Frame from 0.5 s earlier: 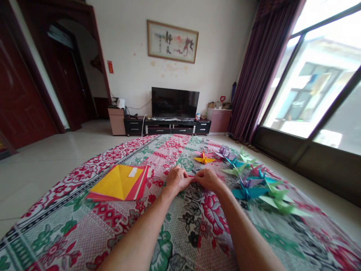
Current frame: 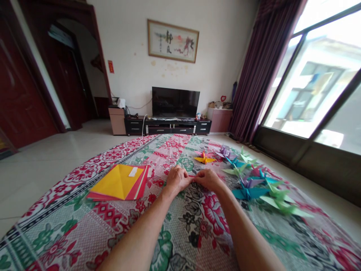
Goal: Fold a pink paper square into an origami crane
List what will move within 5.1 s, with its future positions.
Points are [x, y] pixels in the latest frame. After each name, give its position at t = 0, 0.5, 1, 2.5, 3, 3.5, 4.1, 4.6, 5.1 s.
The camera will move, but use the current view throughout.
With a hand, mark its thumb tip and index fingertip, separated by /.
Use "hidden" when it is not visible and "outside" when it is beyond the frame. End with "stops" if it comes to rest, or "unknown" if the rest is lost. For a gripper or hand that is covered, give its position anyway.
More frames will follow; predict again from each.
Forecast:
pink origami paper: [192, 177] [191, 178] [189, 177] [188, 168] [187, 166] [187, 166] [187, 163] [190, 164] [192, 162]
left hand: [193, 177]/[187, 178] [188, 178]/[187, 179] [180, 177]/[186, 175] [186, 166]/[188, 169] [187, 166]/[188, 167] [186, 167]/[187, 168] [185, 166]/[187, 167] [187, 165]/[190, 166] [190, 166]/[191, 167]
right hand: [195, 179]/[196, 183] [193, 179]/[195, 183] [197, 179]/[195, 175] [190, 167]/[187, 167] [189, 166]/[190, 164] [190, 167]/[190, 167] [188, 167]/[188, 166] [191, 165]/[189, 164] [192, 164]/[189, 164]

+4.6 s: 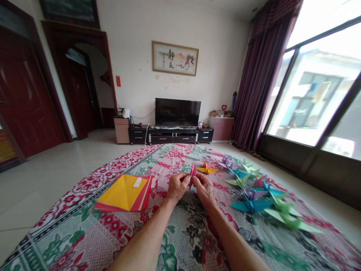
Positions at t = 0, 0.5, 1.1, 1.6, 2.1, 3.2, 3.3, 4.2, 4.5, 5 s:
pink origami paper: [193, 175] [195, 173] [195, 172] [195, 177] [193, 179] [195, 179] [195, 179] [192, 181] [191, 182] [190, 185]
right hand: [193, 176]/[191, 175] [194, 175]/[192, 175] [196, 175]/[192, 175] [195, 177]/[193, 175] [193, 179]/[192, 177] [195, 178]/[195, 176] [195, 177]/[195, 176] [192, 179]/[190, 178] [190, 181]/[189, 179] [190, 181]/[188, 182]

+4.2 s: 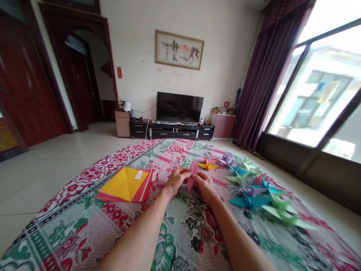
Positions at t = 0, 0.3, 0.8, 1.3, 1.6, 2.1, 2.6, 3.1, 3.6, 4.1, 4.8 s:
left hand: [192, 173]/[191, 173] [193, 173]/[191, 172] [193, 172]/[192, 173] [188, 167]/[186, 170] [191, 172]/[189, 172] [194, 178]/[194, 176] [195, 174]/[192, 178] [196, 177]/[194, 183] [197, 179]/[195, 184] [195, 177]/[192, 181] [196, 176]/[195, 180]
right hand: [193, 174]/[191, 173] [191, 175]/[190, 174] [190, 176]/[189, 177] [189, 175]/[189, 178] [201, 169]/[201, 169] [198, 172]/[198, 171] [195, 172]/[194, 169] [197, 170]/[196, 173] [204, 167]/[199, 169] [206, 168]/[203, 166] [197, 174]/[196, 173]

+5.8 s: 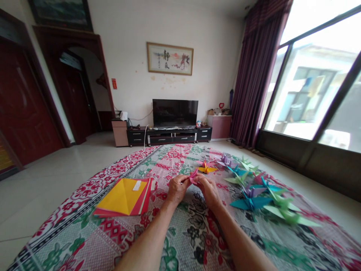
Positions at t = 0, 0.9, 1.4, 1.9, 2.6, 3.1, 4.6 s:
right hand: [197, 177]/[193, 179] [194, 176]/[192, 181] [194, 179]/[191, 179] [192, 178]/[192, 182] [192, 179]/[193, 173] [190, 180]/[189, 178] [192, 178]/[190, 181]

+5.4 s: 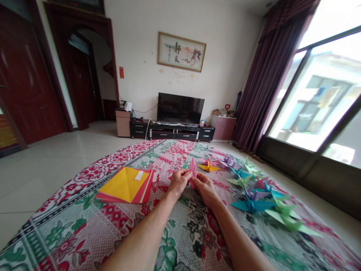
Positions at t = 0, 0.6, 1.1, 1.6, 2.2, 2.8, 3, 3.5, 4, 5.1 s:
pink origami paper: [193, 172] [197, 177] [195, 181] [196, 169] [195, 178] [193, 181] [193, 180] [191, 177] [195, 178] [194, 178]
left hand: [193, 172]/[193, 174] [192, 176]/[197, 174] [192, 173]/[191, 164] [191, 170]/[186, 169] [194, 176]/[194, 175] [193, 175]/[192, 174] [191, 175]/[192, 175] [190, 173]/[192, 169] [195, 174]/[195, 173] [195, 175]/[194, 177]
right hand: [192, 176]/[191, 175] [201, 170]/[197, 171] [195, 177]/[194, 172] [197, 173]/[196, 171] [195, 175]/[194, 175] [196, 175]/[195, 172] [200, 172]/[194, 172] [195, 175]/[196, 171] [196, 174]/[197, 170] [196, 175]/[194, 174]

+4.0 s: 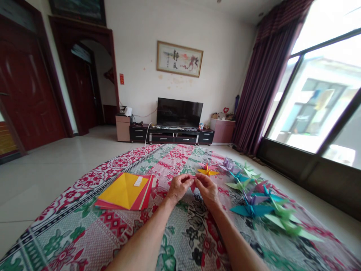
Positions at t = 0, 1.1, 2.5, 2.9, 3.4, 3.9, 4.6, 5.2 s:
right hand: [195, 179]/[196, 175] [195, 180]/[192, 179] [195, 180]/[192, 176] [192, 182]/[189, 179] stops

